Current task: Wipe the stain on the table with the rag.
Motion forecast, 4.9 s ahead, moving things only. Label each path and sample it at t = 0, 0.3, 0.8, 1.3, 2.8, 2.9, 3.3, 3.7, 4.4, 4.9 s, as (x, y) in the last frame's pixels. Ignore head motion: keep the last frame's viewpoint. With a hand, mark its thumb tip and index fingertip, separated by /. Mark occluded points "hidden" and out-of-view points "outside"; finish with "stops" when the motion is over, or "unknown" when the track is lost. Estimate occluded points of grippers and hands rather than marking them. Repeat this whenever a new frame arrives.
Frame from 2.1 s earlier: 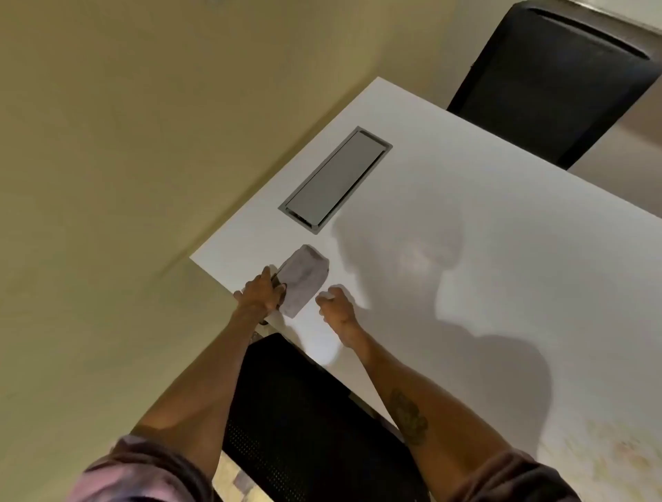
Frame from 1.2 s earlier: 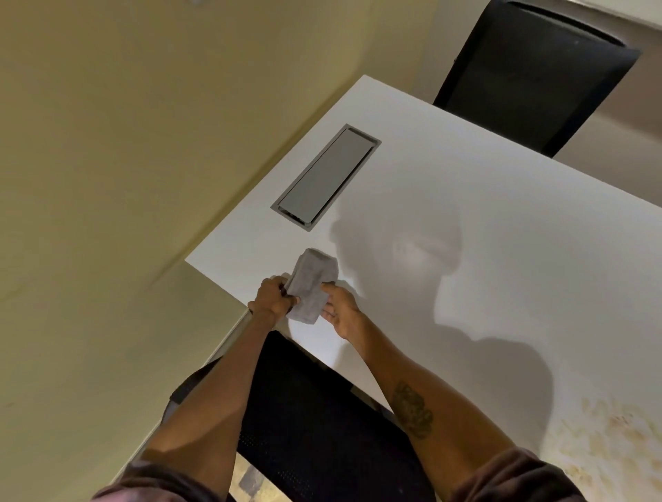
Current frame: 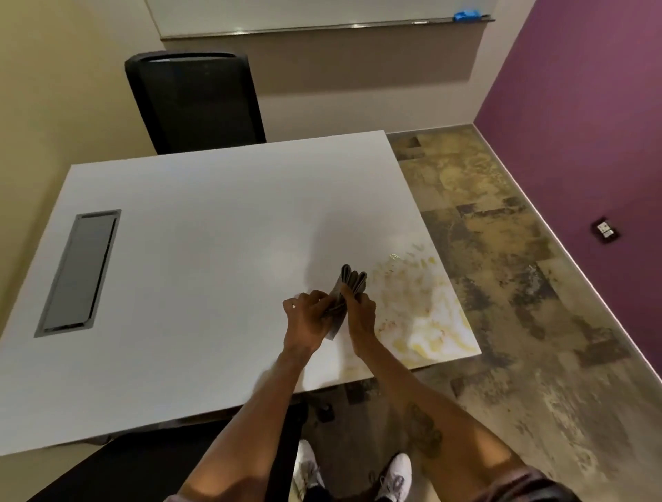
folded gray rag: (342, 295) (397, 296) (487, 330) (472, 329) (458, 319) (458, 318) (461, 325) (461, 325) (431, 254) (426, 240)
left hand: (330, 309)/(332, 305) (386, 321)/(387, 310) (376, 316)/(366, 311) (353, 310)/(336, 297) (339, 294)/(328, 281) stops
right hand: (343, 286)/(344, 297) (393, 297)/(398, 302) (485, 328)/(494, 329) (455, 326)/(469, 329) (453, 310)/(459, 317) (454, 310)/(462, 316) (449, 312)/(478, 305) (456, 311)/(472, 304) (427, 245)/(438, 238) (421, 230)/(421, 220)

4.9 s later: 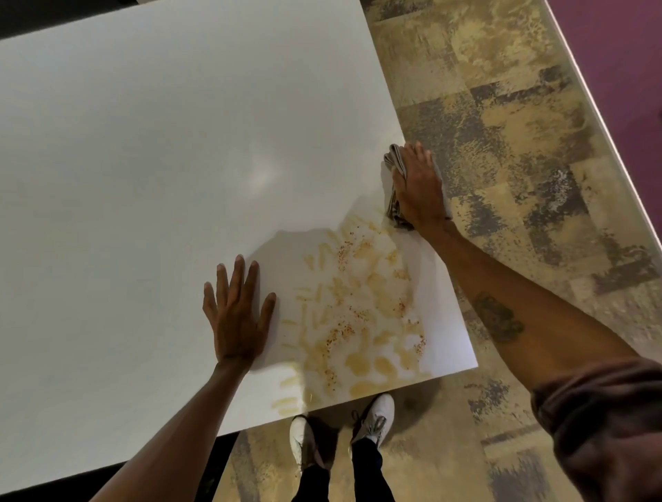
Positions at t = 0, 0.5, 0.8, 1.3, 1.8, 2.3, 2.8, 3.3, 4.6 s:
folded gray rag: (408, 184) (412, 220) (408, 216) (399, 187) (398, 218) (405, 301) (398, 367) (385, 331) (340, 256)
left hand: (267, 293)/(249, 266) (267, 295)/(251, 268) (265, 294)/(251, 267) (267, 294)/(248, 265) (268, 295)/(250, 266) (269, 301)/(250, 272) (269, 311)/(250, 279) stops
right hand: (399, 169)/(402, 147) (392, 208)/(393, 182) (385, 212)/(416, 177) (384, 178)/(391, 151) (375, 219)/(371, 191) (378, 306)/(379, 273) (381, 365)/(386, 335) (368, 310)/(394, 297) (319, 257)/(313, 231)

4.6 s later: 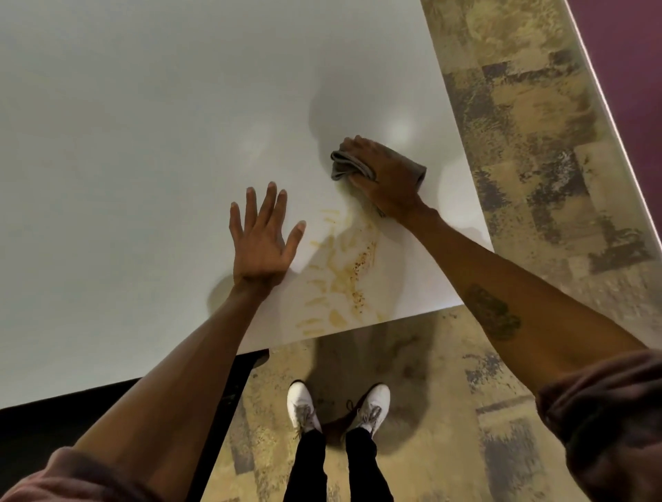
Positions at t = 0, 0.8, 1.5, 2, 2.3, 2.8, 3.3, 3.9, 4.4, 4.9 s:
folded gray rag: (374, 175) (378, 275) (354, 205) (341, 172) (328, 198) (318, 266) (323, 318) (331, 339) (353, 329) (439, 308)
left hand: (299, 226)/(279, 192) (280, 235)/(274, 205) (282, 231)/(266, 202) (275, 229)/(268, 202) (267, 226)/(266, 199) (259, 228)/(262, 203) (264, 232)/(268, 208) (267, 232)/(272, 209) (272, 231)/(255, 199) (286, 234)/(265, 200)
right hand: (352, 175)/(348, 148) (356, 276)/(357, 247) (335, 190)/(358, 172) (321, 162)/(327, 138) (306, 195)/(302, 175) (298, 273)/(291, 248) (309, 328)/(291, 306) (311, 347)/(293, 345) (320, 352)/(309, 335) (416, 322)/(406, 322)

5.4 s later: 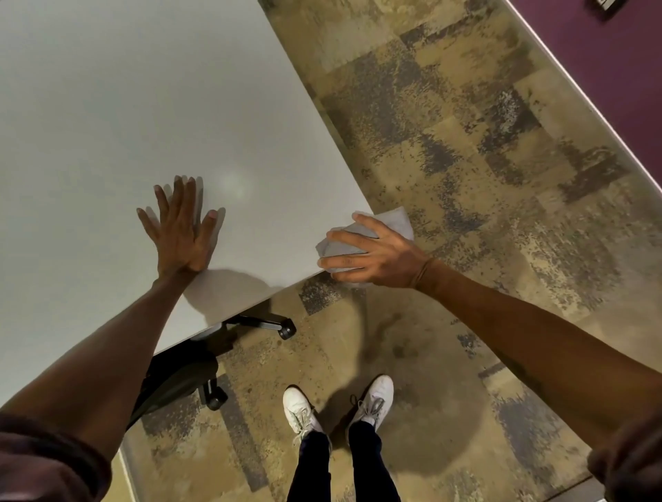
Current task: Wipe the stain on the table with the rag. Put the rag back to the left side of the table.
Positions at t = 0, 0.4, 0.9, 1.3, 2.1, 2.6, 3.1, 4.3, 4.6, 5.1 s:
folded gray rag: (364, 243) (384, 235) (490, 211) (419, 210) (367, 170) (340, 116) (314, 64) (145, 135) (26, 184) outside
left hand: (212, 211)/(189, 182) (217, 207)/(192, 179) (216, 207)/(191, 180) (222, 205)/(200, 183) (221, 206)/(199, 178) (221, 210)/(196, 179) (221, 209)/(194, 182) (73, 186)/(88, 175) (32, 231)/(14, 214) outside
right hand: (345, 263)/(329, 262) (369, 250)/(354, 253) (469, 227)/(452, 206) (420, 199)/(416, 193) (368, 151)/(363, 156) (346, 95)/(340, 102) (319, 60)/(318, 52) (142, 127)/(150, 117) (2, 166)/(33, 157) outside

